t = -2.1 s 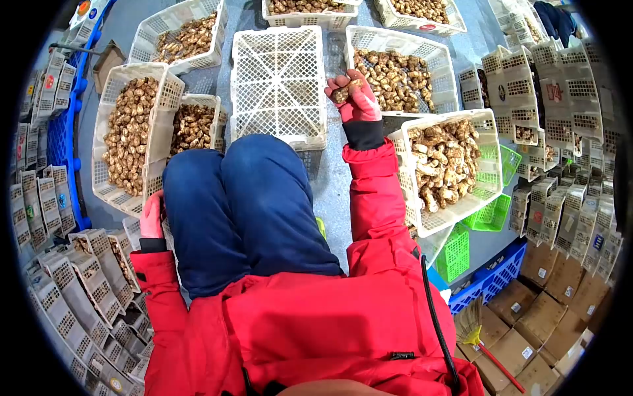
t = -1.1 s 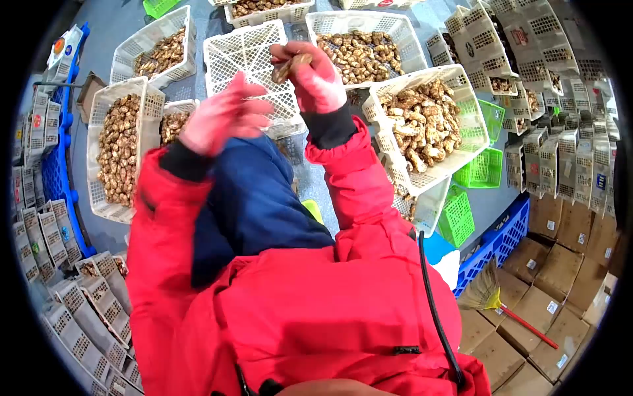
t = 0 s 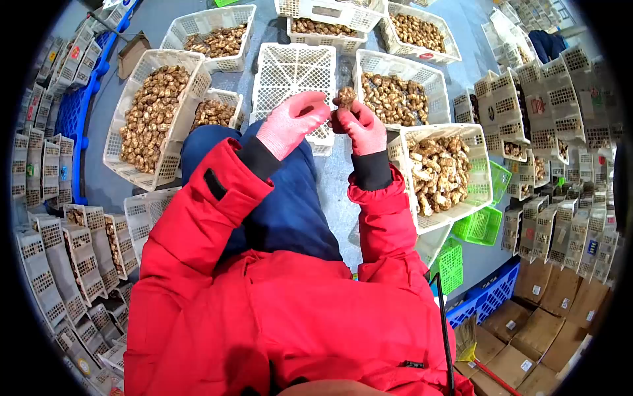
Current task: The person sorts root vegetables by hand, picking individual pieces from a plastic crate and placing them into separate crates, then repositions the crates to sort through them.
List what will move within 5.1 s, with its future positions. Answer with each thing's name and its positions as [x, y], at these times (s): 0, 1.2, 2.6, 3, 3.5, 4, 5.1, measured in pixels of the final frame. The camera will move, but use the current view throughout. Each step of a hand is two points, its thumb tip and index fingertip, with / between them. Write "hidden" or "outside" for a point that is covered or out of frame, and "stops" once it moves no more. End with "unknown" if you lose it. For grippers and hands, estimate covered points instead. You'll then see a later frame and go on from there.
white plastic crate partly filled with taro: [331, 10] [331, 10] [312, 1] [281, 52] [282, 88] [282, 91] [278, 92]
left hand: [323, 112]/[325, 97] [153, 244]/[156, 239] [173, 167]/[181, 165] [201, 114]/[211, 114] [227, 120]/[227, 119] stops
right hand: [341, 114]/[337, 104] [357, 89]/[347, 87] [332, 19]/[336, 17] [244, 91]/[253, 89] [330, 64]/[338, 61] [328, 93]/[337, 92] [250, 101]/[246, 98]

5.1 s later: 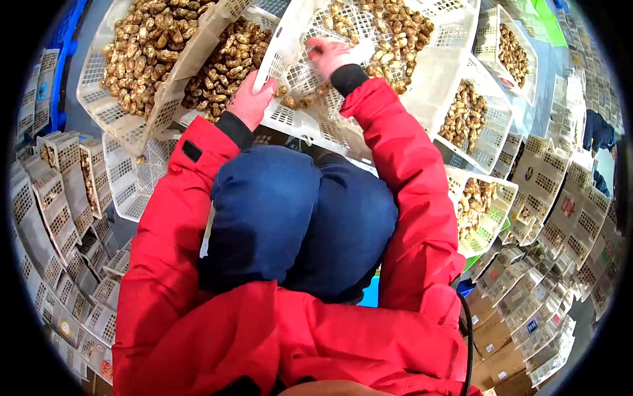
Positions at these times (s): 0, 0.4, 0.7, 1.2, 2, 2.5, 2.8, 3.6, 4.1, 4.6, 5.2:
white plastic crate partly filled with taro: [366, 64] [364, 64] [369, 62] [374, 59] [373, 60] [369, 56] [369, 55] [369, 45] [373, 51] [370, 51] [365, 50]
oblong taro root: hidden hidden hidden hidden [332, 68] [341, 65] [328, 27] hidden hidden hidden hidden
brown taro root: hidden hidden hidden hidden hidden hidden hidden outside [359, 5] hidden hidden
left hand: [275, 82]/[275, 79] [275, 82]/[276, 79] [273, 81]/[274, 79] [272, 82]/[273, 79] [278, 95]/[280, 86] stops
right hand: [315, 53]/[309, 44] [337, 63]/[326, 43] [317, 105]/[304, 95] [310, 98]/[310, 93] [347, 70]/[331, 56] [343, 71]/[333, 53] [330, 35]/[326, 19] outside [362, 9]/outside outside outside

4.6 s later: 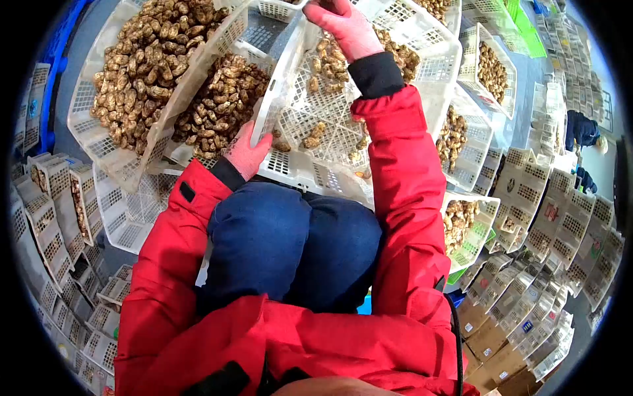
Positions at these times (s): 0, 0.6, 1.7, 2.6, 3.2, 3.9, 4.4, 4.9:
white plastic crate partly filled with taro: [354, 94] [350, 92] [357, 99] stops
brown taro root: hidden hidden [310, 117] [333, 104] hidden hidden hidden hidden
brown taro root: hidden hidden hidden hidden hidden [383, 71] [385, 76] [354, 48]
left hand: [271, 136]/[270, 128] [270, 137]/[266, 128] [274, 116]/[274, 87] [252, 105]/[248, 83] [275, 139]/[275, 118] stops
right hand: [311, 14]/outside [337, 34]/[337, 35] [329, 104]/[319, 106] [339, 118]/[329, 86] [378, 84]/[390, 72] [382, 76]/[390, 69] [393, 78]/[388, 55] [377, 55]/[368, 35]

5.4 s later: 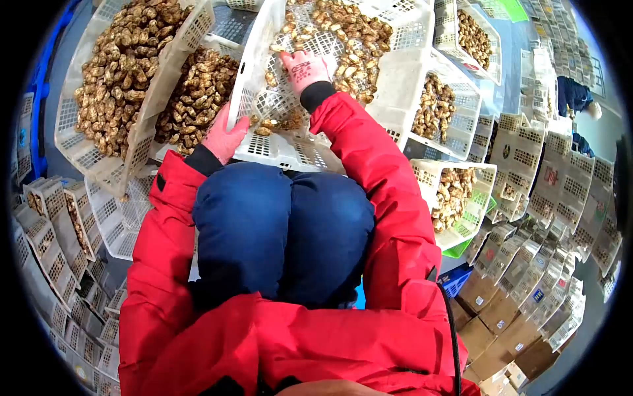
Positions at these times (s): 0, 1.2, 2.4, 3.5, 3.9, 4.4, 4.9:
brown taro root: hidden hidden [353, 19] outside hidden hidden hidden
brown taro root: hidden hidden hidden hidden hidden [351, 16] [339, 19]
right hand: [289, 65]/[288, 59] [305, 113]/[306, 105] [352, 24]/[354, 17] outside [313, 54]/[317, 48] [351, 22]/[353, 11] [350, 19]/[348, 3]

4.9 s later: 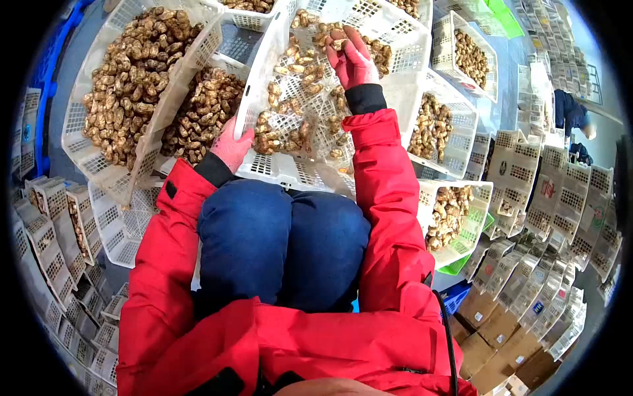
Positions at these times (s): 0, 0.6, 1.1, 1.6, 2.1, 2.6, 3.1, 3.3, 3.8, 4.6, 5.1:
brown taro root: [339, 45] [323, 64] hidden hidden hidden hidden hidden hidden hidden hidden hidden
dark brown taro root: hidden hidden hidden hidden [342, 43] [354, 57] [365, 83] [356, 84] [350, 90] hidden hidden
left hand: [251, 132]/[251, 118] [251, 132]/[252, 120] [251, 132]/[250, 119] [250, 133]/[250, 120] [186, 109]/[206, 101] [142, 117]/[162, 106] [139, 116]/[159, 109] [142, 129]/[161, 118] [169, 130]/[191, 122] [254, 133]/[248, 109] [255, 132]/[249, 110]
right hand: [350, 45]/[349, 28] [331, 61]/[329, 46] [349, 45]/[348, 39] [341, 33]/[343, 33] [353, 40]/[342, 38] [366, 57]/[352, 47] [370, 80]/[357, 73] [366, 81]/[350, 73] [357, 79]/[345, 77] [346, 36]/[355, 35] [360, 36]/[348, 27]

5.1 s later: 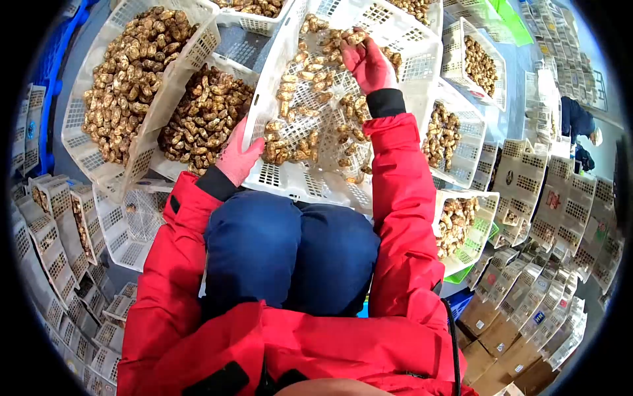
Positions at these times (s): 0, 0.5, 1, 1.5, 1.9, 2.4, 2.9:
brown taro root: [356, 38] [341, 68] [334, 74] [236, 12] hidden hidden hidden
brown taro root: hidden hidden hidden hidden [310, 22] [325, 53] hidden
right hand: [373, 42]/[360, 32] [347, 70]/[339, 53] [333, 82]/[334, 55] [293, 21]/outside [308, 24]/[321, 22] [331, 50]/[321, 53] [419, 165]/[432, 154]

